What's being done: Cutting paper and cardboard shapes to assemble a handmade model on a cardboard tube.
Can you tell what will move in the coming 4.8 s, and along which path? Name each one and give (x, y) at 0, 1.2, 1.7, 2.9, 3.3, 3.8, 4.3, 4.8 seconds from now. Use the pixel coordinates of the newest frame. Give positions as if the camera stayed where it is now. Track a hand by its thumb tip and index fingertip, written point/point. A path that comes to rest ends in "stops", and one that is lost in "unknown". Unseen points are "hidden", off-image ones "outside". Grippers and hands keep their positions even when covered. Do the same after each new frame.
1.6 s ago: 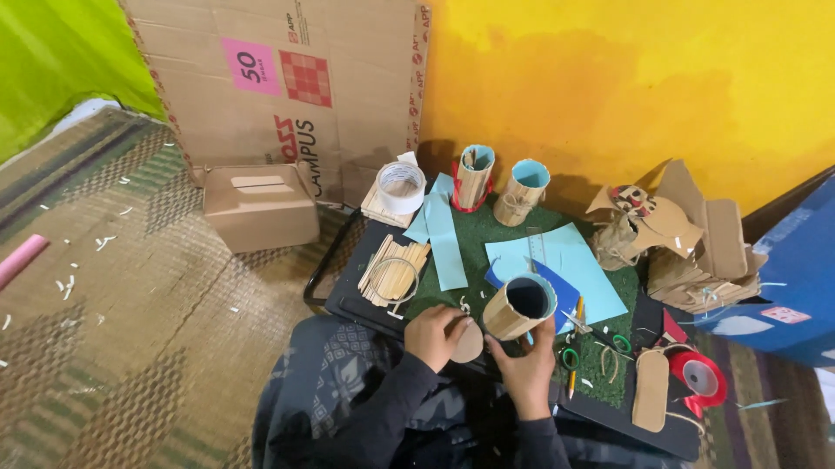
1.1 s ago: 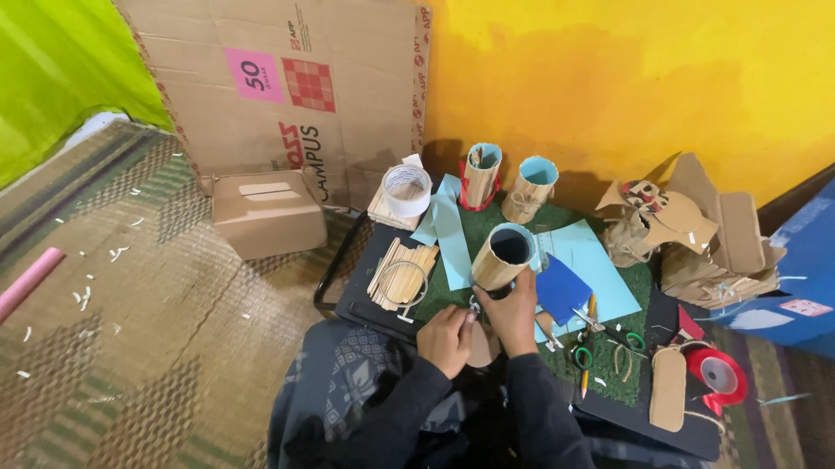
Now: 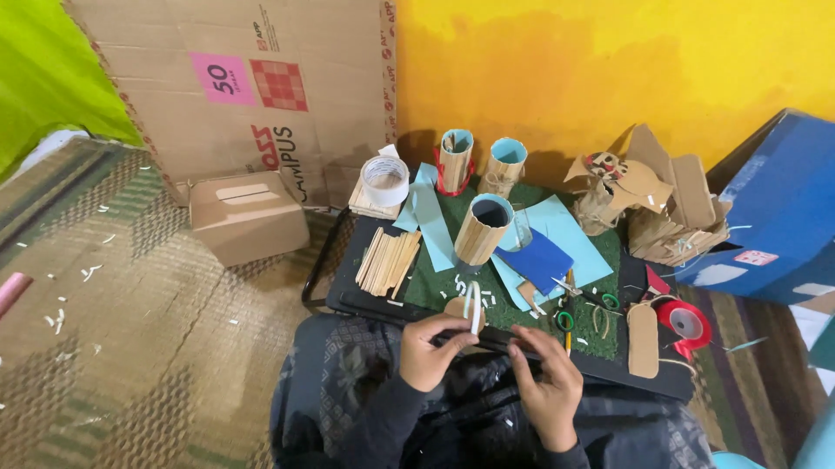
round cardboard disc: (463, 314) (463, 314) (463, 314) (467, 320) (472, 340) (484, 358) stops
thin roll of white double-sided tape: (472, 309) (467, 317) (460, 320) (404, 279) stops
left hand: (477, 341)/(472, 327) (479, 349)/(482, 340) (468, 349)/(472, 340) (436, 309)/(436, 295) (465, 340)/(466, 328) (482, 369)/(492, 356) stops
right hand: (510, 350)/(520, 332) (490, 346)/(498, 342) (491, 360)/(486, 348) (468, 332)/(481, 300) (523, 343)/(525, 337) (506, 376)/(504, 376) stops

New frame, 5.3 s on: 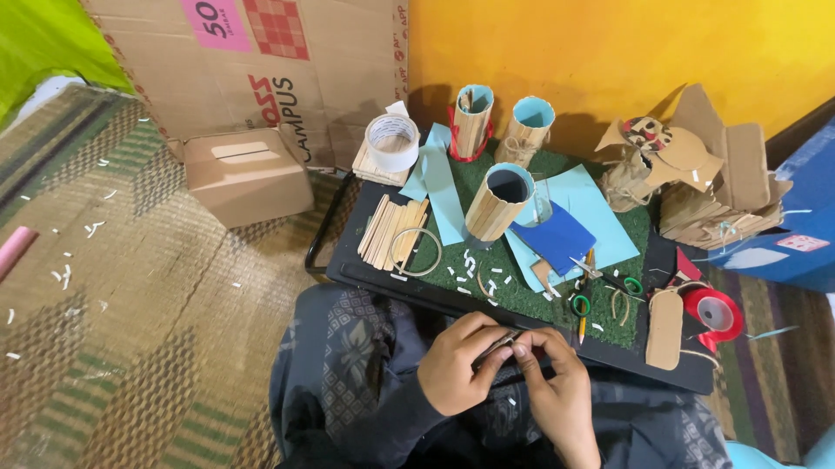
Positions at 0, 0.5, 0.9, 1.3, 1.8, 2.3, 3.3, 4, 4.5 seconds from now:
round cardboard disc: (497, 345) (505, 354) (505, 359) (498, 360) (515, 317) (503, 306) stops
thin roll of white double-sided tape: (416, 251) (416, 251) (416, 251) (416, 251) (416, 251) (420, 252) (480, 305) (474, 302) (473, 304)
left hand: (505, 352)/(512, 337) (510, 356)/(509, 340) (511, 363)/(509, 348) (491, 345)/(498, 334) (462, 300)/(464, 280) (425, 274)/(427, 271) (484, 343)/(491, 322) (477, 345)/(493, 328) (475, 345)/(490, 328)
right hand: (517, 353)/(515, 351) (515, 360)/(514, 357) (507, 363)/(514, 358) (511, 339)/(511, 325) (531, 312)/(540, 304) (518, 301)/(527, 292) (501, 336)/(518, 319) (499, 340)/(512, 321) (498, 343)/(510, 324)

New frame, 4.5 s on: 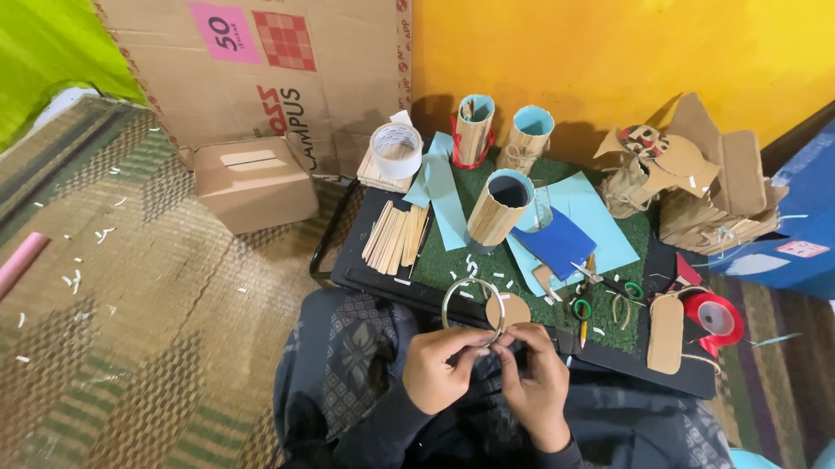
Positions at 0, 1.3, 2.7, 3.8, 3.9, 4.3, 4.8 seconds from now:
round cardboard disc: (508, 311) (508, 311) (509, 311) (524, 355) stops
thin roll of white double-sided tape: (472, 309) (458, 318) (423, 261) stops
left hand: (475, 350)/(489, 333) (467, 330)/(463, 336) (515, 320)/(493, 291) (516, 361)/(525, 343) (519, 362)/(528, 346) (522, 363)/(535, 347) (530, 363)/(534, 350)
right hand: (497, 347)/(509, 329) (507, 347)/(518, 338) (568, 333)/(583, 311) (556, 386)/(596, 358) (557, 385)/(597, 358) (552, 382)/(592, 360) (549, 380)/(586, 366)

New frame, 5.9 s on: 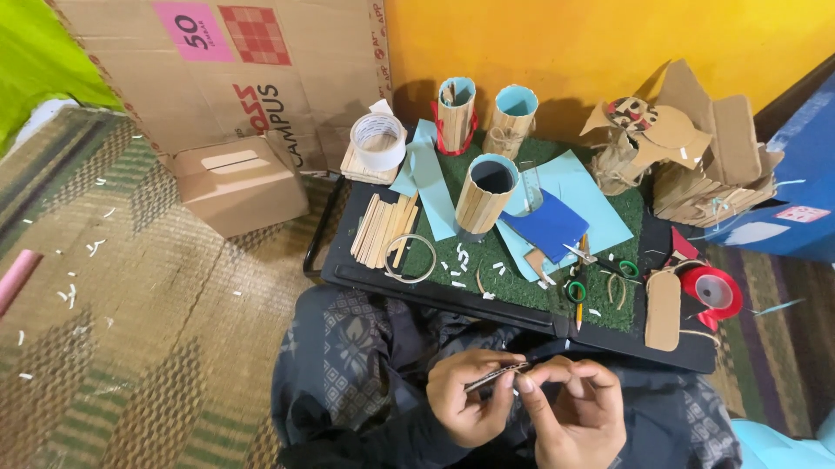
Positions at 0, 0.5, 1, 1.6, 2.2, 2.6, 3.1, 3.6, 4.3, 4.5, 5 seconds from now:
round cardboard disc: (496, 375) (485, 381) (478, 380) (482, 371) (472, 362) (442, 315) (473, 343) (474, 346) (471, 352) (470, 352) (461, 363)
left hand: (516, 372)/(490, 369) (507, 372)/(484, 371) (503, 371)/(479, 368) (507, 369)/(466, 356) (494, 358)/(451, 350) (429, 310)/(411, 285) (482, 351)/(464, 332) (487, 354)/(469, 337) (482, 359)/(460, 338) (480, 360)/(457, 340) (482, 362)/(444, 359)
right hand: (524, 388)/(572, 367) (519, 382)/(562, 348) (517, 378)/(556, 341) (525, 373)/(559, 350) (513, 356)/(516, 358) (550, 369)/(579, 336) (514, 357)/(547, 329) (512, 359)/(551, 335) (510, 355)/(556, 351) (507, 357)/(554, 350) (495, 367)/(546, 343)

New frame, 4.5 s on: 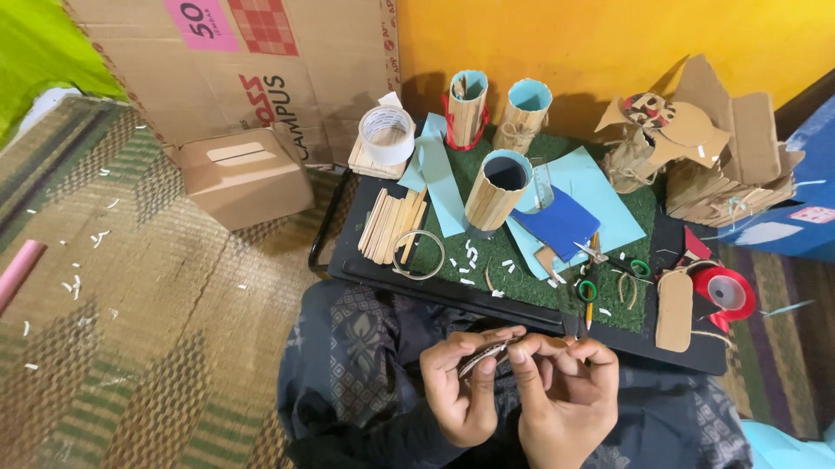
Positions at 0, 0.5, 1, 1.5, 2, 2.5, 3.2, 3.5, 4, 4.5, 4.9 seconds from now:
round cardboard disc: (484, 356) (475, 366) (478, 362) (495, 354) (514, 344) (507, 300) stops
thin roll of white double-sided tape: (419, 254) (419, 254) (419, 254) (419, 254) (419, 254) (419, 254) (442, 264) (463, 289) (470, 304) (470, 312) (450, 318)
left hand: (491, 362)/(469, 341) (494, 364)/(455, 360) (482, 358)/(442, 359) (491, 335)/(474, 315) (494, 329)/(494, 318) (479, 311)/(480, 311) (439, 293)/(438, 285) (469, 326)/(469, 316) (481, 342)/(483, 336) (476, 345)/(478, 334) (469, 342)/(466, 342)
right hand: (519, 359)/(567, 353) (506, 369)/(559, 345) (539, 352)/(581, 331) (515, 346)/(540, 315) (526, 322)/(540, 298) (530, 311)/(529, 296) (526, 310)/(528, 299) (506, 326)/(512, 314) (497, 336)/(506, 328) (491, 338)/(497, 330) (480, 341)/(493, 315)

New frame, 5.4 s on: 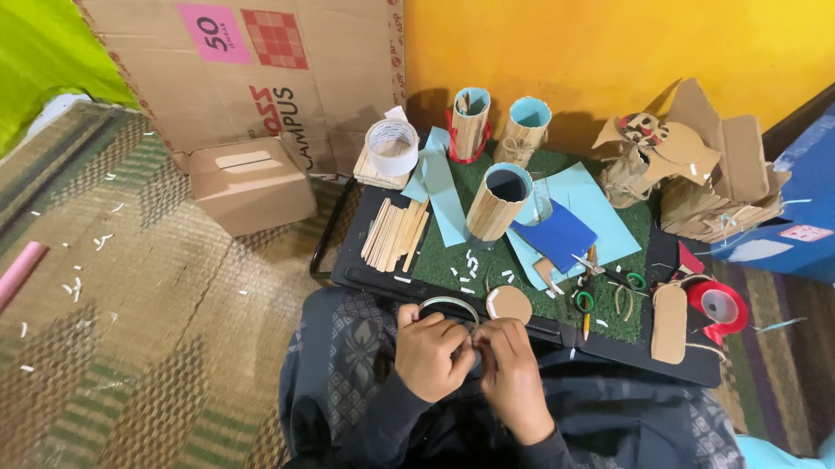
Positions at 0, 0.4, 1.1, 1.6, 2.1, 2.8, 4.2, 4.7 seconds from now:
round cardboard disc: (509, 305) (509, 305) (494, 311) (510, 356) (504, 360) (508, 362) (513, 313) (517, 312)
thin roll of white double-sided tape: (447, 314) (387, 255) (465, 288) (499, 336) (504, 344) (509, 350) (455, 291) (484, 311)
left hand: (468, 340)/(464, 347) (402, 268)/(403, 267) (476, 313)/(458, 299) (501, 355)/(477, 359) (504, 365)/(489, 360) (503, 368)/(493, 363) (475, 327)/(478, 326) (503, 353)/(510, 331)
right hand: (481, 352)/(473, 337) (553, 318)/(561, 308) (493, 340)/(531, 308) (534, 368)/(537, 363) (532, 368)/(575, 342) (532, 366)/(569, 344) (536, 310)/(555, 297) (512, 345)/(548, 318)

